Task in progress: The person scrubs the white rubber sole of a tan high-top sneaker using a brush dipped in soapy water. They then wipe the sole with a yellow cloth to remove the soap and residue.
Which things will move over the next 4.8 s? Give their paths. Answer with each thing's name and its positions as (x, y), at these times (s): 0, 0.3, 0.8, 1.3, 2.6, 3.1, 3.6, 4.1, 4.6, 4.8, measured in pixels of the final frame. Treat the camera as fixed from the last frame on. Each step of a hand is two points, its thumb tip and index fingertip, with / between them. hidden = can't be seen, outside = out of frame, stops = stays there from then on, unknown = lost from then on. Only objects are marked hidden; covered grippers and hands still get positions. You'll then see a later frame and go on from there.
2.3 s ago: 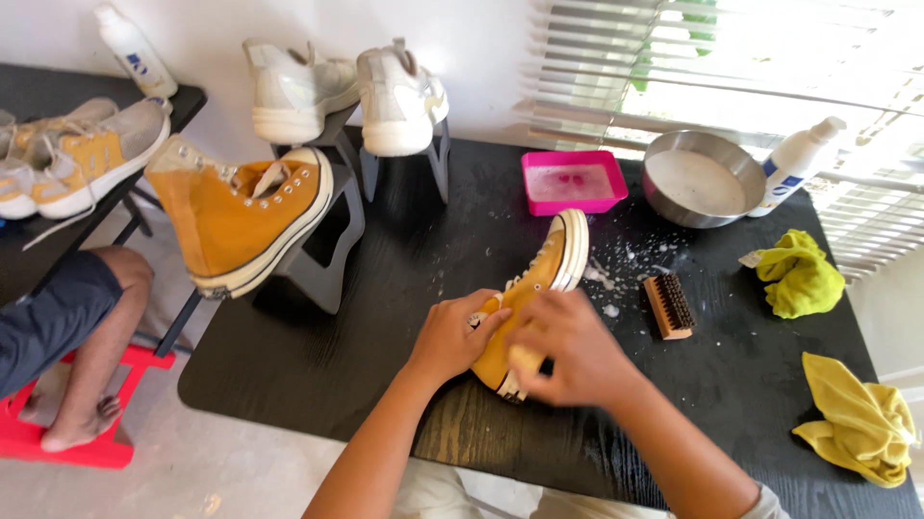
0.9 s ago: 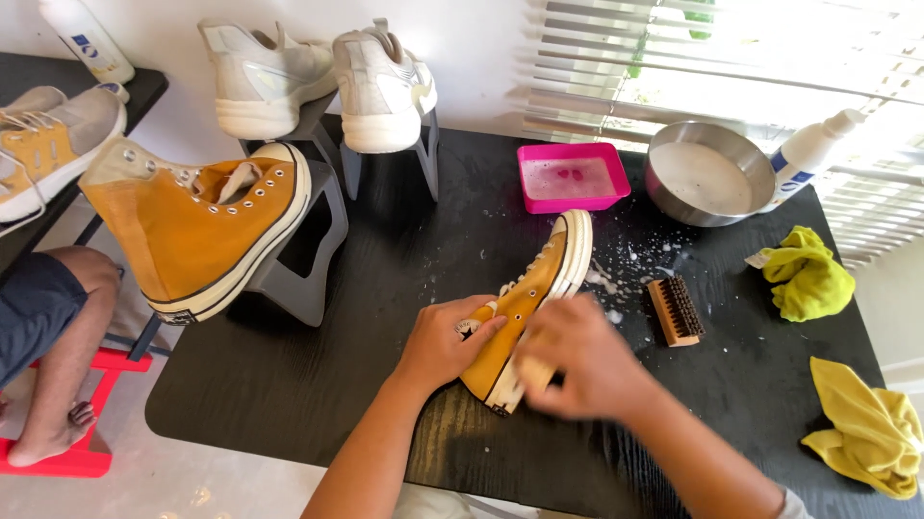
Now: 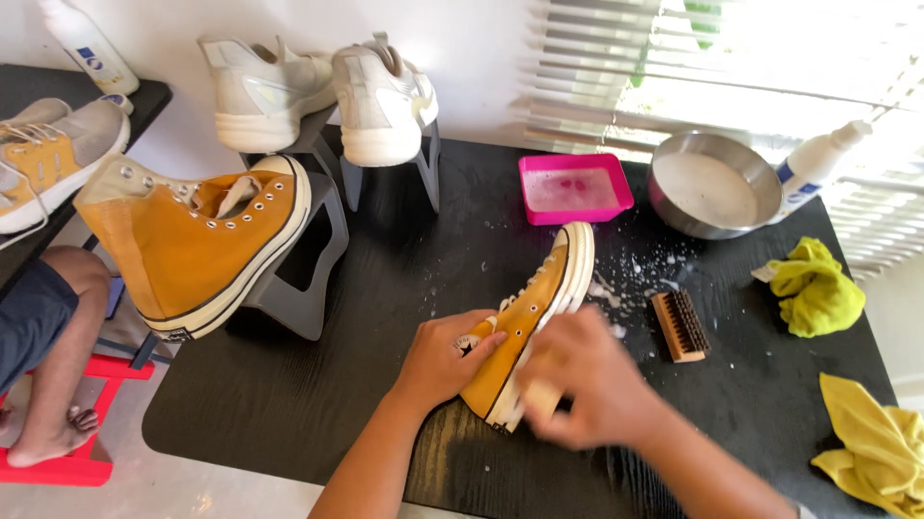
light wooden scrub brush: (544, 391) (571, 337) (530, 411) (550, 367) (526, 413) (524, 408) (556, 340) (528, 416) (555, 355) (535, 407)
right hand: (520, 410)/(522, 393) (546, 355)/(548, 332) (509, 433)/(508, 411) (531, 373)/(526, 365) (506, 430)/(505, 413) (510, 426)/(502, 405) (533, 352)/(539, 339) (503, 443)/(508, 424) (531, 370)/(541, 356) (520, 423)/(514, 406)

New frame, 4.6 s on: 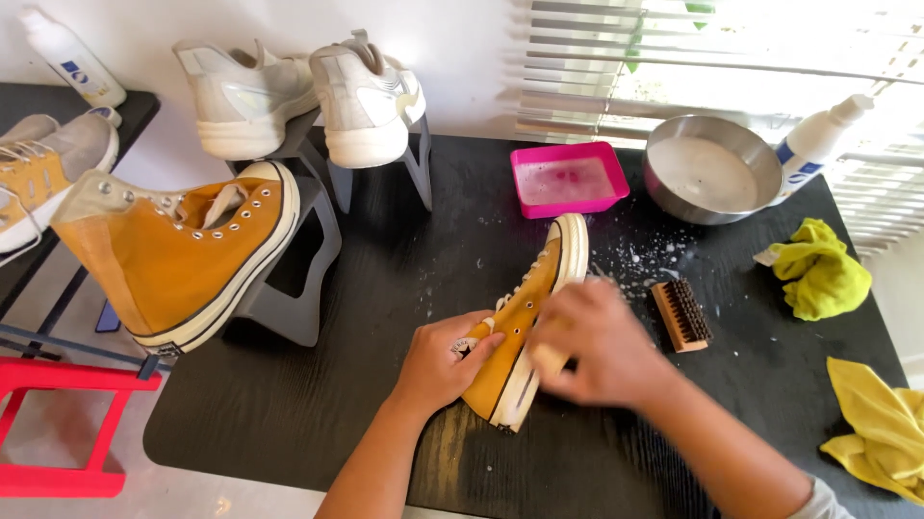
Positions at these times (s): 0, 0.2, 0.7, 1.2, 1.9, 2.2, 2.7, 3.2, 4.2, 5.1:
light wooden scrub brush: (552, 352) (533, 406) (544, 374) (560, 332) (566, 341) (546, 378) (551, 348) (552, 378) (559, 345) (515, 445)
right hand: (527, 369)/(537, 353) (517, 423)/(510, 406) (526, 384)/(527, 386) (537, 347)/(542, 329) (543, 343)/(548, 334) (525, 388)/(520, 380) (529, 364)/(534, 348) (522, 397)/(527, 382) (539, 347)/(538, 339) (492, 457)/(493, 447)

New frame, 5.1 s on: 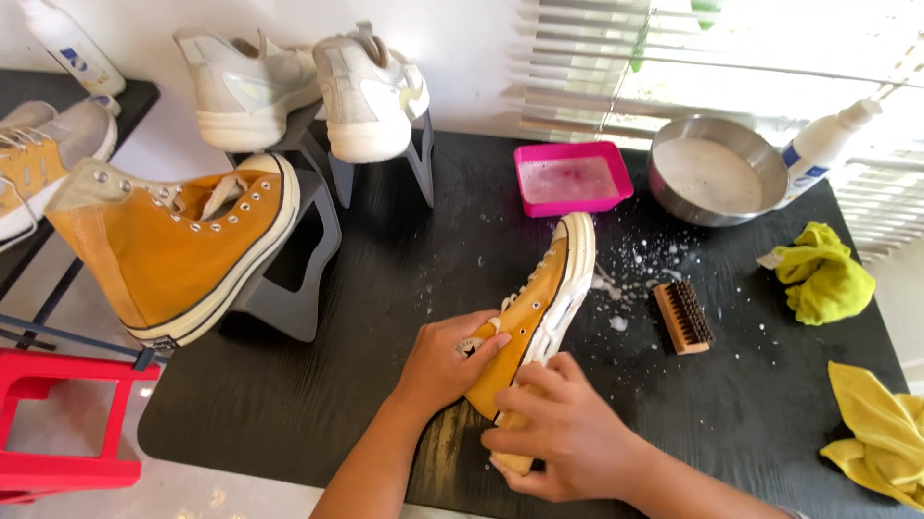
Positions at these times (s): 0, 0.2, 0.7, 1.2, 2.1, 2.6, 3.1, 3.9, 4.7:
light wooden scrub brush: (517, 444) (551, 360) (542, 386) (552, 372) (516, 451) (540, 416) (549, 359) (550, 358) (562, 350)
right hand: (493, 456)/(494, 446) (526, 367)/(526, 357) (520, 400)/(529, 389) (531, 381)/(530, 376) (492, 464)/(497, 463) (511, 427)/(508, 425) (520, 370)/(524, 362) (525, 363)/(527, 349) (534, 357)/(535, 345)

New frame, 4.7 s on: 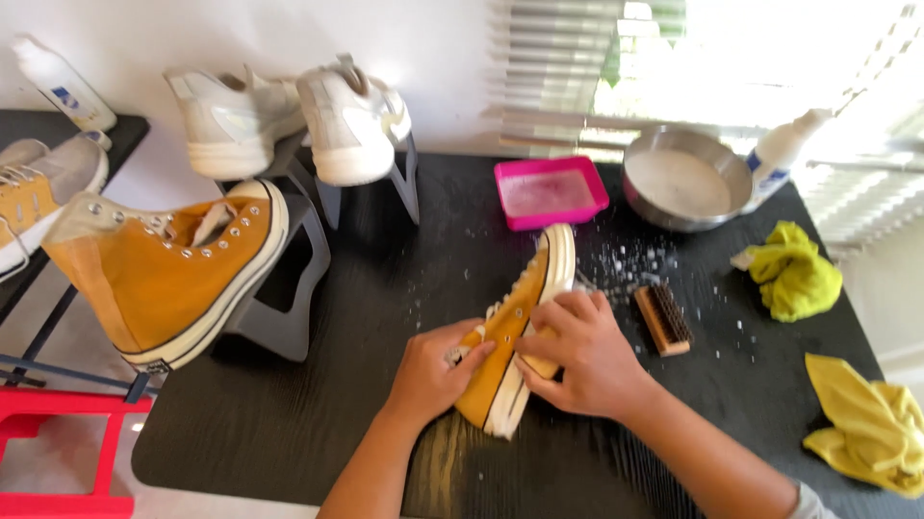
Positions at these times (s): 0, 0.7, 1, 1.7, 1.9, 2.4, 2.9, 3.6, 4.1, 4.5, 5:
light wooden scrub brush: (543, 355) (523, 377) (517, 413) (498, 442) (534, 346) (515, 416) (505, 432) (507, 417) (512, 428) (530, 398) (524, 410)
right hand: (517, 363)/(517, 351) (507, 383)/(506, 376) (493, 427)/(506, 425) (473, 459)/(477, 448) (509, 354)/(511, 341) (503, 428)/(499, 425) (484, 449)/(486, 440) (487, 433)/(481, 422) (489, 457)/(502, 436) (505, 413)/(508, 404) (511, 422)/(515, 419)

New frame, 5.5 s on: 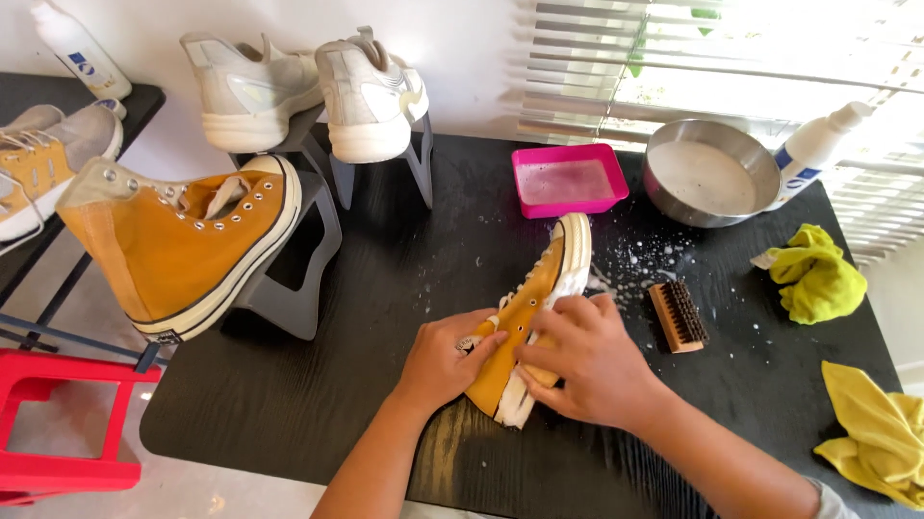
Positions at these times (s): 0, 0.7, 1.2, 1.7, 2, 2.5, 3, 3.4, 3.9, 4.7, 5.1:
light wooden scrub brush: (543, 363) (507, 427) (530, 368) (533, 386) (545, 362) (512, 441) (523, 406) (530, 398) (541, 381) (540, 364) (538, 377)
right hand: (518, 369)/(529, 361) (491, 430)/(498, 421) (512, 373)/(513, 356) (516, 398)/(512, 389) (527, 361)/(526, 355) (496, 453)/(501, 443) (512, 414)/(503, 399) (521, 398)/(516, 392) (524, 379)/(522, 370) (521, 362)/(521, 349) (520, 374)/(537, 377)

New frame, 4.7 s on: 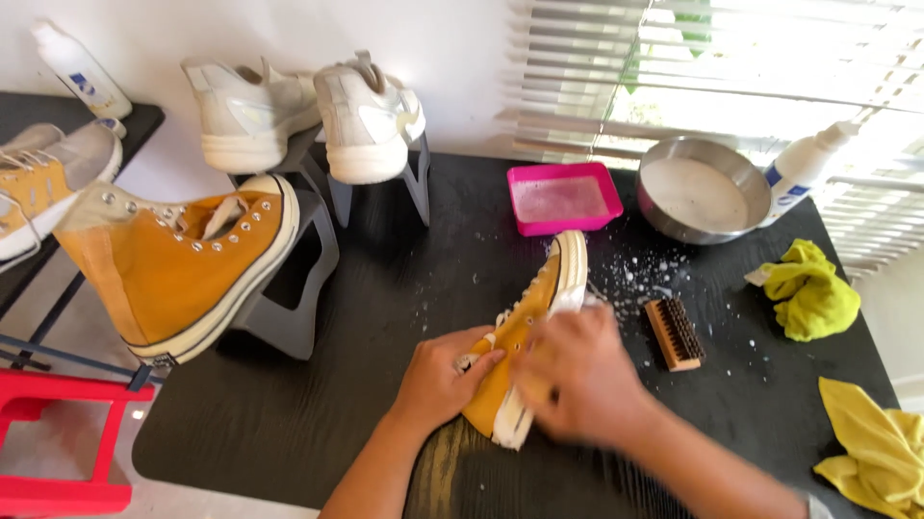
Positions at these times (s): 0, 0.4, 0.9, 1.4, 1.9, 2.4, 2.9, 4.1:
light wooden scrub brush: (537, 383) (535, 397) (517, 443) (526, 414) (555, 353) (539, 408) (518, 443) (505, 468)
right hand: (518, 381)/(518, 369) (517, 394)/(534, 397) (491, 459)/(496, 448) (504, 424)/(501, 417) (529, 367)/(539, 353) (525, 412)/(526, 410) (489, 456)/(499, 446) (480, 485)/(490, 483)

